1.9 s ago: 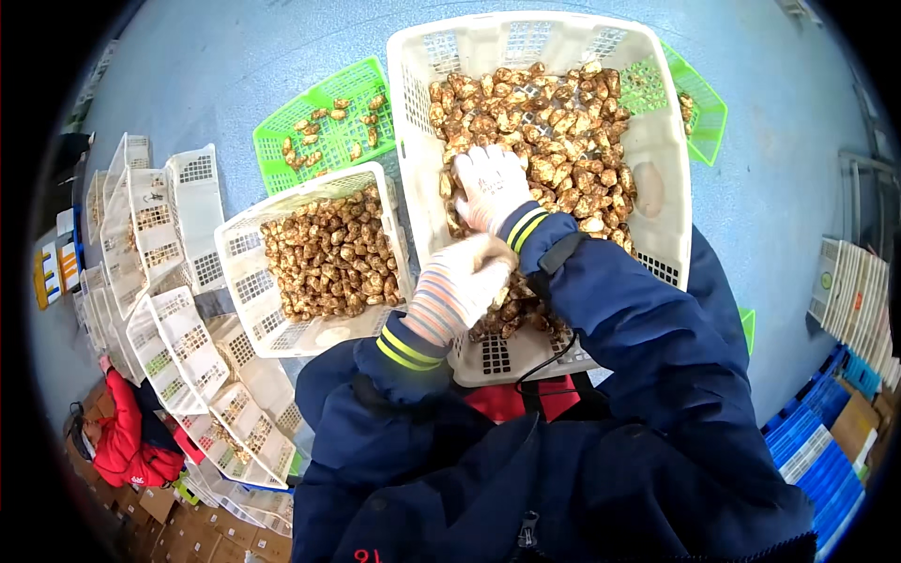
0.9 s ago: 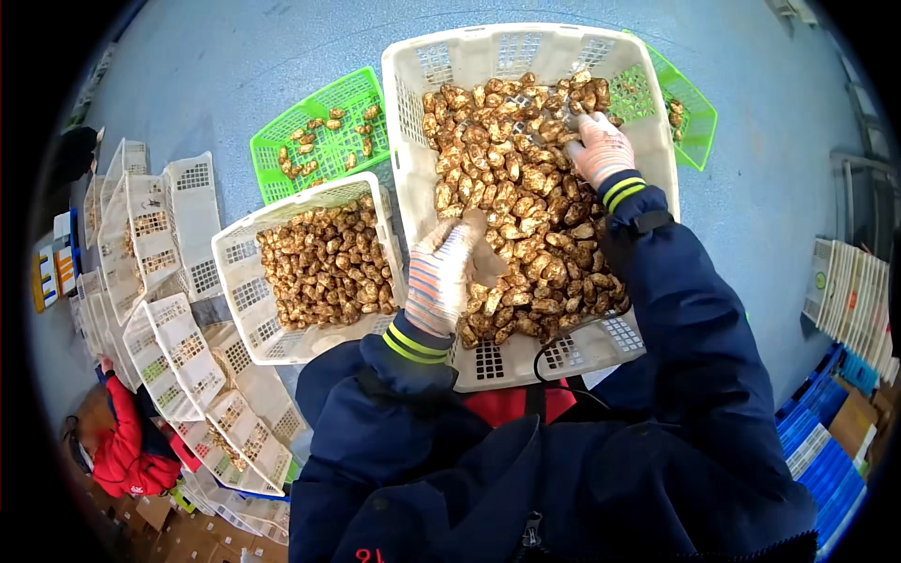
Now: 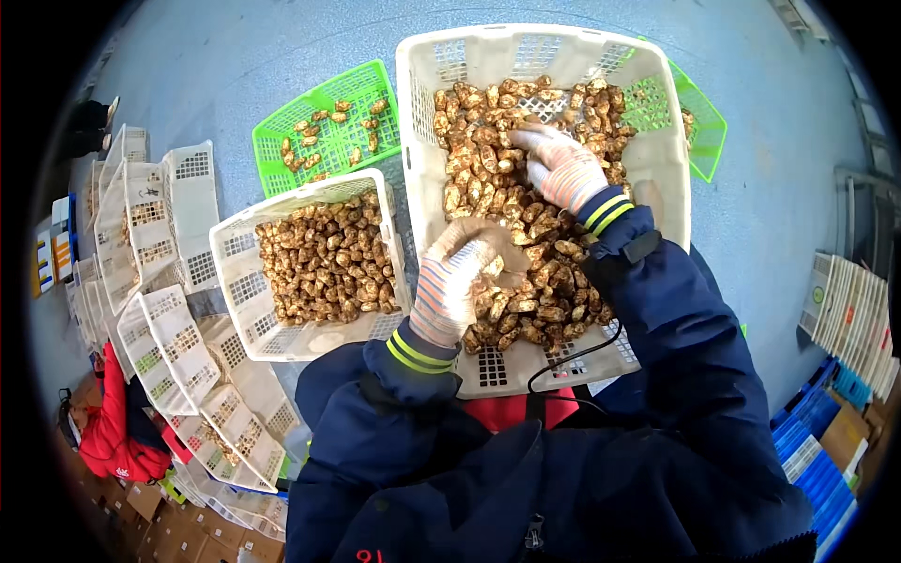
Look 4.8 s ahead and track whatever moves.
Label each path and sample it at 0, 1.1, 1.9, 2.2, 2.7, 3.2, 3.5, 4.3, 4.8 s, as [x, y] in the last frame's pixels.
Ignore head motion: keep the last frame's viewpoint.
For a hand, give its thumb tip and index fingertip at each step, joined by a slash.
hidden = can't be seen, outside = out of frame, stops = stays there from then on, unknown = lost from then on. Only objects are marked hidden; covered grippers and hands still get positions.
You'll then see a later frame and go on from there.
handful of brown mushrooms: [490, 270] hidden [515, 272] [506, 270] [495, 255] [503, 269] [504, 272] [503, 267] [506, 277]
left hand: [493, 239]/[506, 230] [551, 243]/[547, 223] [520, 244]/[522, 230] [514, 253]/[521, 238] [496, 217]/[504, 206] [499, 233]/[515, 227] [500, 234]/[519, 239] [511, 246]/[523, 222] [519, 254]/[532, 235]
right hand: [537, 154]/[524, 129] [557, 209]/[558, 158] [559, 157]/[559, 137] [537, 112]/[538, 87] [520, 188]/[515, 168] [524, 105]/[533, 83] [531, 101]/[539, 85] [481, 136]/[463, 110] [611, 116]/[617, 87]

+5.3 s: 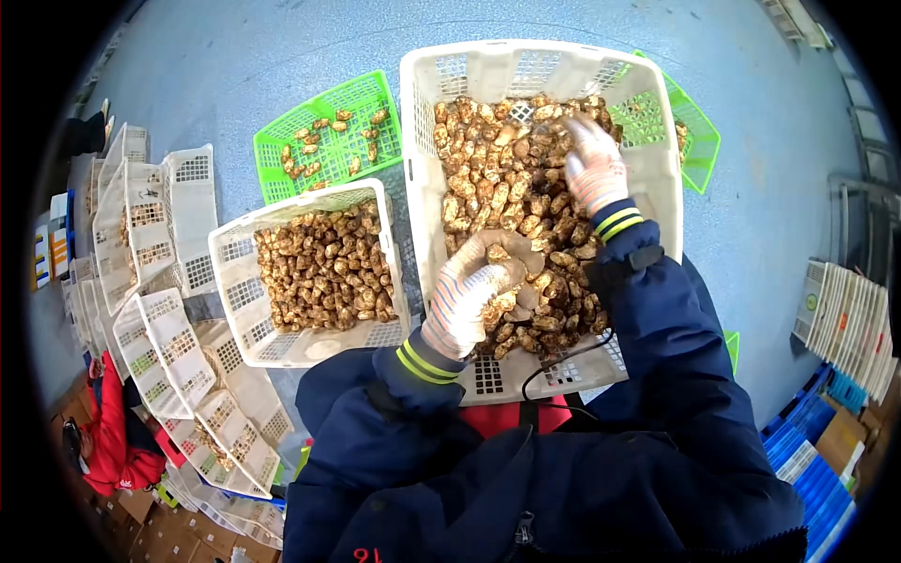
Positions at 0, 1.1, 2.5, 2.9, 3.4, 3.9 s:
handful of brown mushrooms: [501, 289] [505, 287] [498, 287] [494, 272] [503, 283] [543, 329]
left hand: [516, 266]/[529, 249] [519, 271]/[529, 250] [507, 250]/[520, 238] [491, 235]/[492, 213] [516, 255]/[526, 243] [562, 346]/[571, 331]
right hand: [578, 151]/[573, 119] [615, 143]/[605, 126] [569, 143]/[558, 145] [519, 201]/[511, 186] [584, 127]/[603, 108] [585, 132]/[591, 111]

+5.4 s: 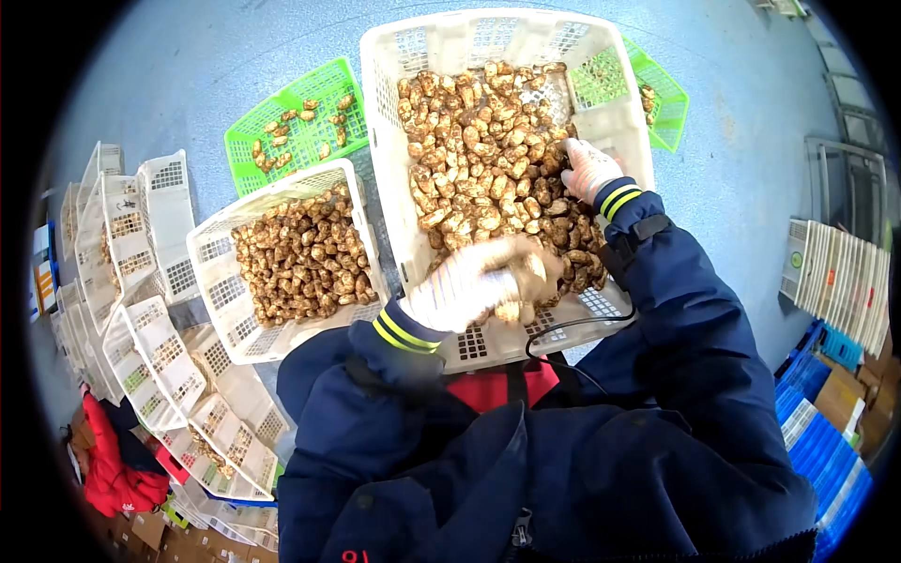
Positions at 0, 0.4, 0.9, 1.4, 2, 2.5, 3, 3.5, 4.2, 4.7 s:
handful of brown mushrooms: [518, 289] [407, 222] [277, 245] hidden hidden hidden hidden hidden hidden hidden
single brown mushroom: hidden hidden hidden hidden hidden hidden [492, 191] [504, 209] [616, 136] [645, 118]
left hand: [531, 275]/[548, 266] [372, 184]/[412, 165] [185, 245]/[169, 233] [281, 197]/[289, 169] [309, 183]/[319, 161] [455, 224]/[470, 211] [489, 220]/[493, 205] [508, 227]/[508, 229] [506, 221]/[504, 206] [517, 272]/[511, 265]
right hand: [564, 174]/[564, 151] [565, 196]/[561, 185] [570, 150]/[563, 137] [511, 131]/[513, 113] [541, 154]/[530, 136] [456, 134]/[460, 116] [517, 179]/[488, 151] [529, 217]/[498, 196] [584, 180]/[573, 139] [647, 145]/[648, 121]

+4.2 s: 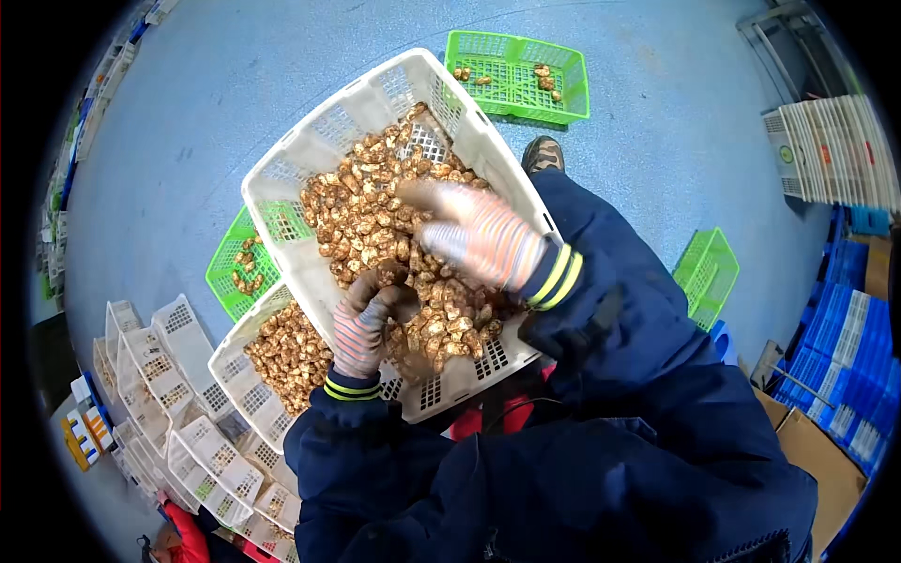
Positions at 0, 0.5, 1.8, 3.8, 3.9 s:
green plastic basket: [517, 76] [517, 76] [593, 69] [508, 82] [508, 82]
single brown mushroom: [519, 137] [563, 97] [624, 127] hidden hidden
left hand: [394, 286]/[401, 268] [438, 319]/[440, 312] [440, 319]/[444, 301] [432, 294]/[433, 284] [432, 292]/[435, 282]
right hand: [434, 224]/[421, 187] [575, 124]/[568, 99] [666, 145]/[661, 138] [420, 140]/[421, 132] [421, 148]/[423, 139]

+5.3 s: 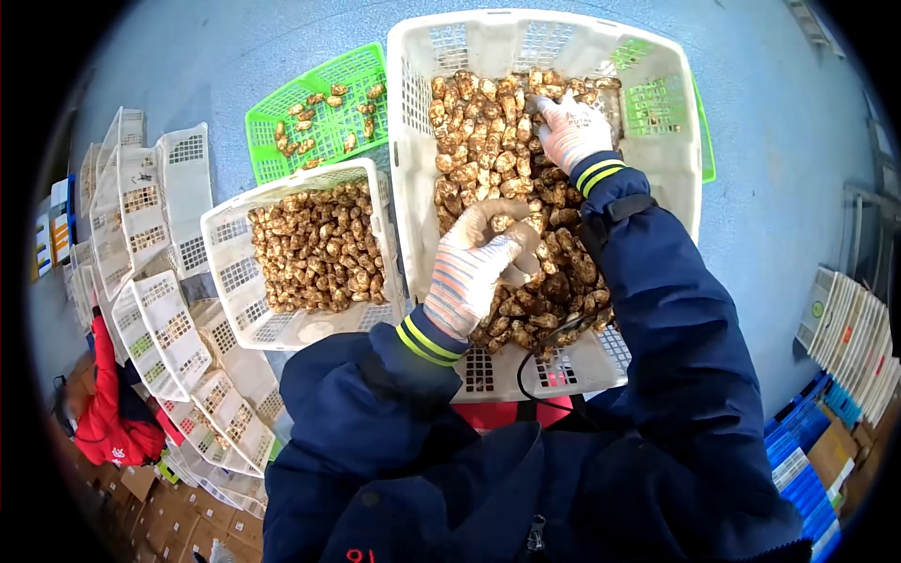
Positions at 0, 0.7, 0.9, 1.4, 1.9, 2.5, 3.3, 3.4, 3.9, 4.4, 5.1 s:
small bunch of brown mushrooms: [507, 225] [498, 229] [499, 230] hidden hidden [486, 220] [503, 253] [502, 259] [496, 257] [504, 268] [507, 271]
left hand: [517, 228]/[522, 213] [516, 225]/[525, 212] [512, 225]/[522, 215] [497, 214]/[511, 204] [498, 198]/[513, 204] [425, 182]/[490, 178] [493, 204]/[523, 228] [494, 204]/[524, 237] [486, 205]/[512, 236] [512, 222]/[527, 263] [507, 227]/[527, 232]
right hand: [544, 127]/[540, 103] [546, 109]/[538, 91] [565, 124]/[558, 101] [580, 133]/[577, 116] [581, 107]/[583, 86] [594, 125]/[592, 107] [511, 113]/[491, 90] [490, 125]/[466, 107] [508, 176]/[478, 147] [488, 166]/[462, 132] [593, 149]/[593, 133]

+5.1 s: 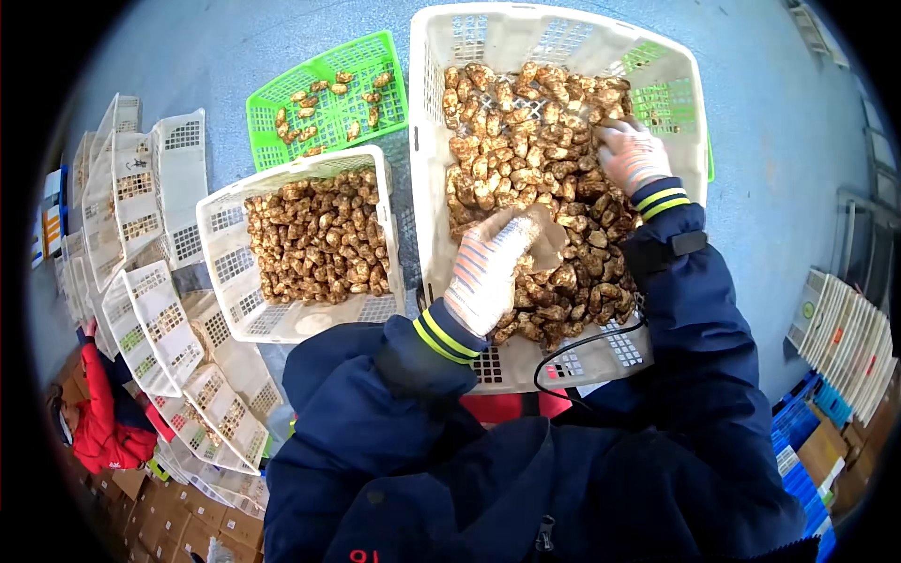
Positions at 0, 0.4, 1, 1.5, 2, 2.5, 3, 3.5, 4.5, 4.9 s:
small bunch of brown mushrooms: [524, 262] [527, 267] [527, 260] [526, 258] [539, 238] [553, 257] [545, 257] [525, 244] [534, 256] [527, 250]
left hand: [526, 217]/[544, 224] [540, 223]/[554, 236] [531, 218]/[543, 230] [535, 219]/[550, 218] [554, 224]/[558, 212] [574, 272]/[574, 244] [566, 249]/[572, 240] [533, 217]/[537, 200] [561, 251]/[565, 235] [540, 231]/[545, 219]
right hand: [603, 146]/[602, 131] [594, 133]/[583, 107] [565, 150]/[572, 127] [566, 149]/[564, 130] [607, 168]/[586, 148] [624, 109]/[623, 90] [579, 139]/[590, 125] [601, 136]/[598, 132] [587, 150]/[590, 136] [580, 160]/[584, 144]

